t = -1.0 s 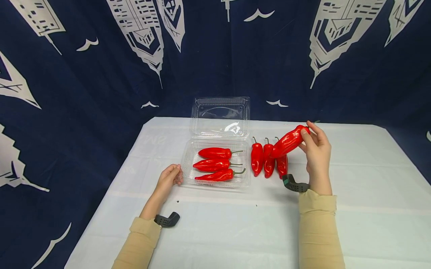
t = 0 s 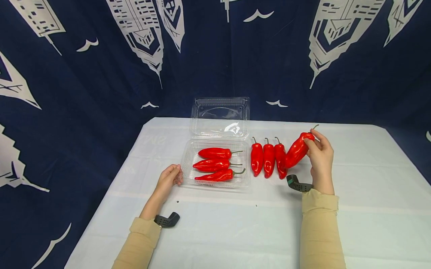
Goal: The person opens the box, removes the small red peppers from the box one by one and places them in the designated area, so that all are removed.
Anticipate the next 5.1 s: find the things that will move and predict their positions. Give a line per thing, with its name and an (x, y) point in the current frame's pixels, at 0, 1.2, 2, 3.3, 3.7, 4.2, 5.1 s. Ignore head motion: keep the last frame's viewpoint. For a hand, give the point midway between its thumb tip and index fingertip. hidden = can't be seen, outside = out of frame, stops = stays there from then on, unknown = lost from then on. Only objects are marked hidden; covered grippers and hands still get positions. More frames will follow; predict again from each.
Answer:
small red pepper: (299, 149) (295, 157) (292, 158) stops
right hand: (315, 134) (307, 141) (305, 144) (302, 148) stops

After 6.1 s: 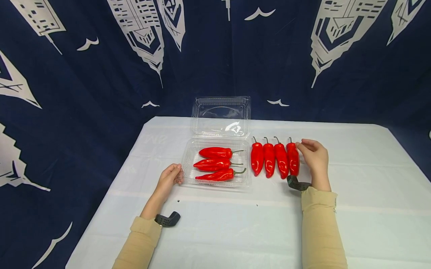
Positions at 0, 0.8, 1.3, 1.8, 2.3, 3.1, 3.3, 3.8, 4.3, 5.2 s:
right hand: (306, 141) (292, 136) (275, 138) (257, 143) (244, 152) (233, 163) (231, 166) (229, 172) (227, 173) (226, 174)

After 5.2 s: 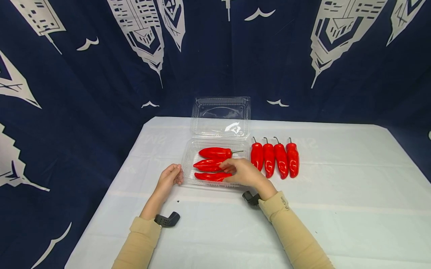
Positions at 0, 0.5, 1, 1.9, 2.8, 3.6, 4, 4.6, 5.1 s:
small red pepper: (215, 177) (215, 177) (215, 177) (213, 177) (214, 172) (225, 156) (233, 149) (246, 143) (260, 142)
right hand: (226, 175) (226, 176) (225, 176) (223, 176) (227, 171) (242, 155) (251, 148) (266, 142) (279, 136)

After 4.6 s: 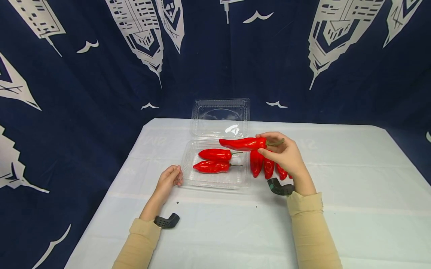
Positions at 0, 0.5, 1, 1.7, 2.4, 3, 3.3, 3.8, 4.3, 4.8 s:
small red pepper: (245, 144) (259, 143) (272, 140) (290, 140) (306, 142) (312, 146) (314, 149) (311, 153) (310, 156) (308, 157)
right hand: (264, 142) (278, 137) (292, 133) (309, 131) (322, 132) (330, 133) (330, 133) (325, 138) (323, 139) (322, 140)

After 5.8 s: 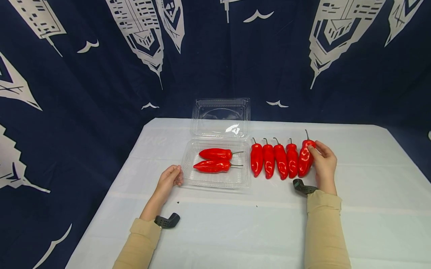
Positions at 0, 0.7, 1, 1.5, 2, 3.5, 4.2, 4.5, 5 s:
right hand: (319, 143) (314, 145) (314, 146) (313, 147) (314, 147) (310, 133) (292, 133) (282, 135) (271, 136)

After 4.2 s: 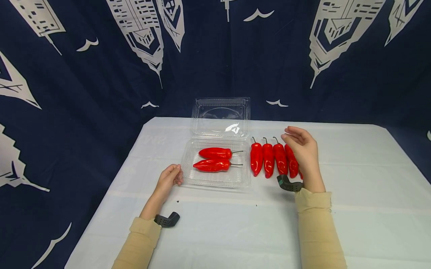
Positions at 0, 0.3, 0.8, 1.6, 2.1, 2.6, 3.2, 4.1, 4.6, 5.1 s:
right hand: (291, 132) (282, 134) (271, 136) (257, 140) (250, 144) (243, 148) (234, 154) (226, 159) (225, 161) (225, 163)

